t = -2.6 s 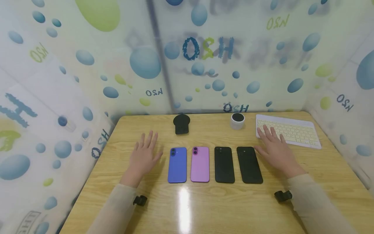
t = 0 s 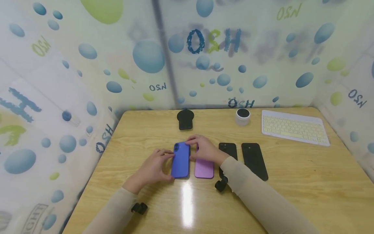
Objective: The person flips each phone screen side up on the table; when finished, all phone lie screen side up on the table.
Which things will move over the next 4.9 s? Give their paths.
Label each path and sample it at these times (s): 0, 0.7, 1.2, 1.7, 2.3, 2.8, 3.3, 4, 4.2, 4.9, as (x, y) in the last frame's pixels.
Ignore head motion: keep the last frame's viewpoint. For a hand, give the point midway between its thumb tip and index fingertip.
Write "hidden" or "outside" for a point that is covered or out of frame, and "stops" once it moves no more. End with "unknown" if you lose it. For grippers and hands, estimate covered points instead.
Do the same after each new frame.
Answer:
blue phone: (181, 160) (180, 159) (178, 158) (176, 158) (175, 158) (172, 158) (171, 160) (172, 154) stops
left hand: (172, 166) (175, 166) (175, 162) (172, 161) (168, 160) (162, 161) (161, 163) (166, 159) (174, 158) (193, 165)
right hand: (183, 150) (182, 148) (178, 148) (174, 146) (175, 149) (177, 152) (176, 153) (183, 150) (193, 149) (208, 153)

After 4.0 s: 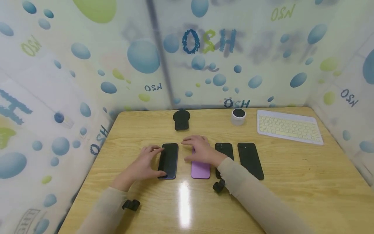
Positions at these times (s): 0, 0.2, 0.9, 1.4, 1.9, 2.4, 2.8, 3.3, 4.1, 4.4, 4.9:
pink phone: (200, 165) (200, 165) (200, 165) (200, 161) (201, 161) (201, 160) (199, 160) (197, 160) (191, 160) (189, 160) (194, 161)
left hand: (162, 160) (170, 160) (189, 166) (191, 166) (191, 165) (193, 166) (196, 164) (194, 162) (185, 162) (182, 162) (183, 165)
right hand: (179, 150) (189, 150) (204, 153) (204, 153) (204, 151) (204, 148) (201, 148) (196, 148) (192, 150) (194, 152) (197, 153)

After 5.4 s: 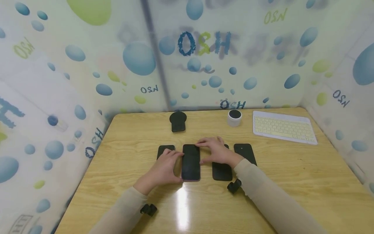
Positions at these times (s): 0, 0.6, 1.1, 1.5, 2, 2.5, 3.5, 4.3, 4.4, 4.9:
black phone: (221, 165) (221, 165) (221, 165) (221, 165) (221, 162) (221, 163) (222, 160) (218, 159) (218, 160) (214, 159)
left hand: (181, 167) (185, 169) (201, 168) (209, 167) (211, 168) (212, 168) (218, 168) (215, 163) (214, 162) (208, 162)
right hand: (194, 153) (200, 153) (218, 152) (226, 152) (226, 153) (225, 153) (226, 148) (217, 148) (216, 148) (214, 149)

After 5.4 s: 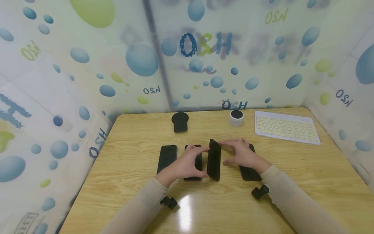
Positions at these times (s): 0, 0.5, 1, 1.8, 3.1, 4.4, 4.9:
black phone: (250, 166) (250, 166) (250, 166) (250, 166) (248, 163) (250, 161) (247, 159)
left hand: (206, 161) (208, 166) (209, 167) (223, 164) (238, 167) (243, 169) (245, 165)
right hand: (217, 152) (222, 153) (222, 154) (239, 150) (252, 154) (253, 150) (248, 149)

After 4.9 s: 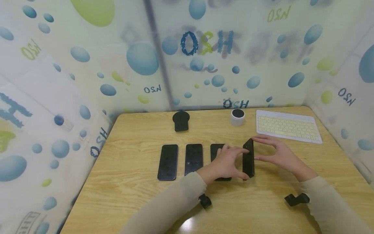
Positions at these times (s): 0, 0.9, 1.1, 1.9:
black phone: (248, 158) (241, 158) (241, 159) (246, 161)
left hand: (246, 165) (238, 161) (235, 161) (237, 166)
right hand: (250, 148) (242, 148) (243, 151) (249, 153)

